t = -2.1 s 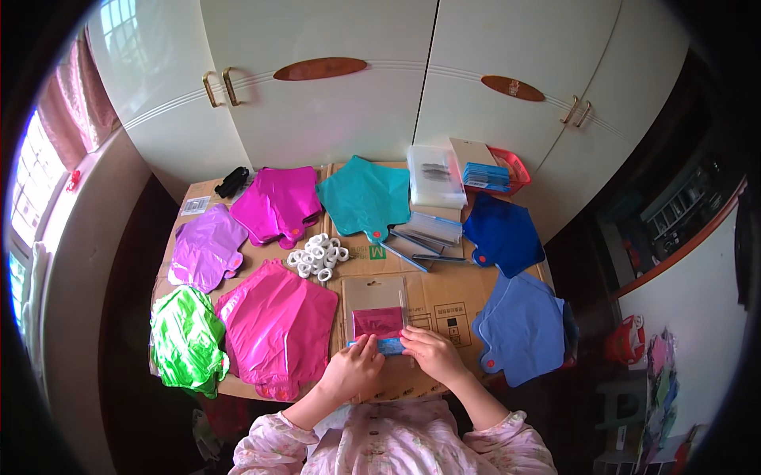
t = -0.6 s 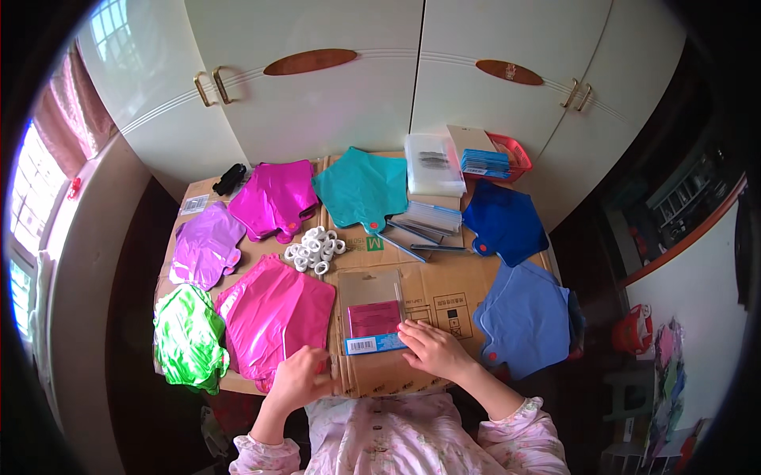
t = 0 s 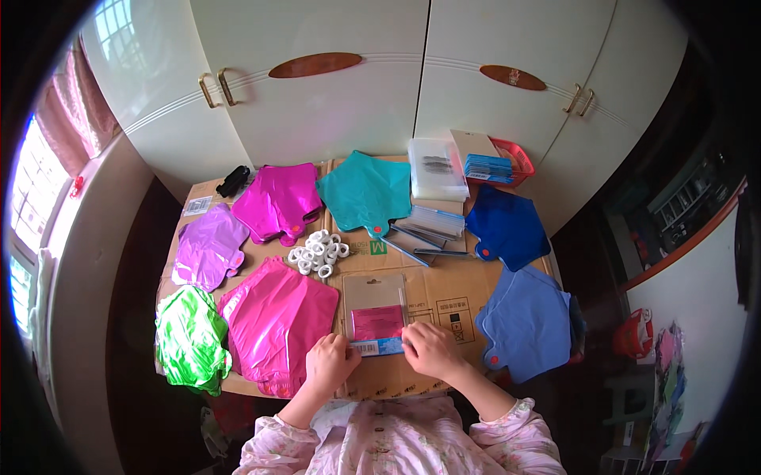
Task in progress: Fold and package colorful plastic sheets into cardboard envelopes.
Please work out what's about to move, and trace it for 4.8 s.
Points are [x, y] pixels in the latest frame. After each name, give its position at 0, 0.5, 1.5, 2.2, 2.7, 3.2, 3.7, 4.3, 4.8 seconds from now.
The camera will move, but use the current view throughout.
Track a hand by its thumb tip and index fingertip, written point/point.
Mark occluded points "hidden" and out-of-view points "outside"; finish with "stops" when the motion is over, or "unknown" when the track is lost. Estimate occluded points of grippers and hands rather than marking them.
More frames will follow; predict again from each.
clear packet with pink foil and blue-edged card: [376, 316] [383, 310] [588, 333] [576, 322] hidden hidden hidden hidden hidden
pink foil star sheet: [281, 324] [281, 324] [281, 324] [281, 324] [281, 324] [281, 324] [273, 322] [333, 306] [404, 326]
left hand: [352, 349]/[344, 346] [367, 345]/[360, 340] [386, 344]/[395, 348] [372, 375]/[382, 373] [269, 408]/[267, 403] [267, 420]/[265, 422] [256, 410]/[260, 412] [191, 404]/[194, 404] [374, 372]/[383, 351]
right hand: [406, 342]/[407, 333] [404, 343]/[409, 320] [608, 353]/[601, 352] [585, 333]/[582, 340] [477, 334]/[479, 327] [282, 385]/[272, 366] [264, 373]/[268, 368] [377, 314]/[374, 303] [375, 385]/[377, 369]

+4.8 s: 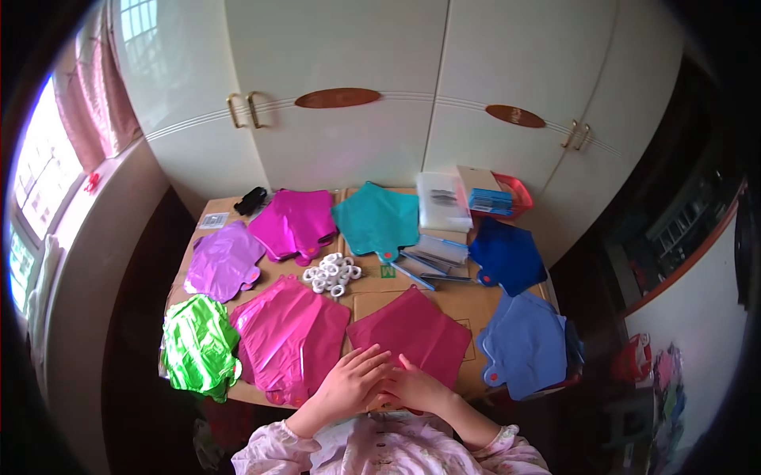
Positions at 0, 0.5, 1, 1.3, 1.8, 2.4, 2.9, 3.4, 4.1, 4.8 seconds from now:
pink foil star sheet: [411, 341] [421, 341] [435, 335] stops
light blue foil star sheet: [524, 343] [524, 343] [530, 339] [531, 340] [529, 337] [619, 344] [520, 256] [513, 255] [528, 253] [526, 171]
dark blue foil star sheet: [507, 255] [507, 255] [507, 255] [507, 255] [507, 255] [507, 255] [507, 255] [507, 255] [489, 253] [510, 127]
left hand: [381, 384]/[391, 364] [380, 371]/[386, 348] [473, 363]/[488, 343] [477, 355]/[490, 344] [480, 358]/[487, 349] [485, 363]/[503, 357] [455, 369]/[472, 349] [434, 330]/[442, 311] [478, 282]/[472, 273] [430, 248]/[424, 239]
right hand: [380, 400]/[382, 385] [487, 353]/[497, 346] [494, 350]/[500, 354] [495, 350]/[502, 353] [521, 351]/[521, 355] [663, 337]/[663, 335] [491, 260]/[484, 257] [476, 259]/[479, 262] [501, 251]/[502, 251] [480, 183]/[470, 179]

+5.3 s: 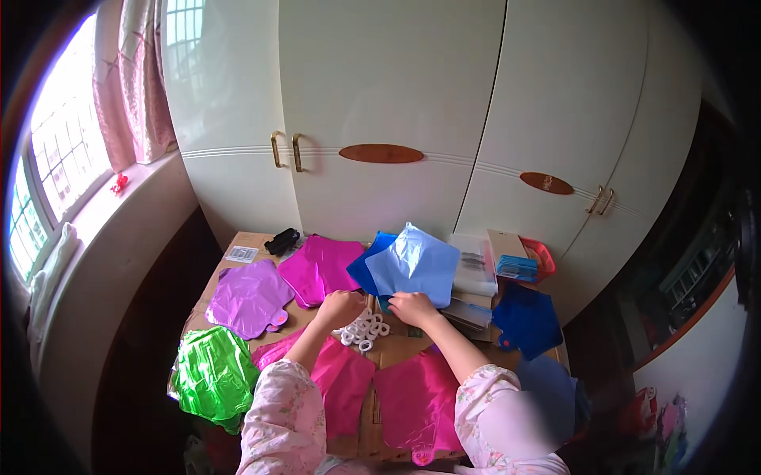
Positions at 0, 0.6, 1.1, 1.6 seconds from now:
light blue foil star sheet: [414, 266] [420, 265] [486, 192] [343, 241]
dark blue foil star sheet: [370, 261] [376, 257] [477, 180] [304, 223]
teal foil star sheet: [401, 284] [394, 291] [470, 217] hidden
left hand: [362, 304]/[360, 303] [386, 308]/[386, 301] [393, 307]/[391, 305] [313, 306]/[311, 300]
right hand: [390, 309]/[396, 305] [398, 288]/[405, 293] [509, 200]/[508, 205] [322, 276]/[317, 276]

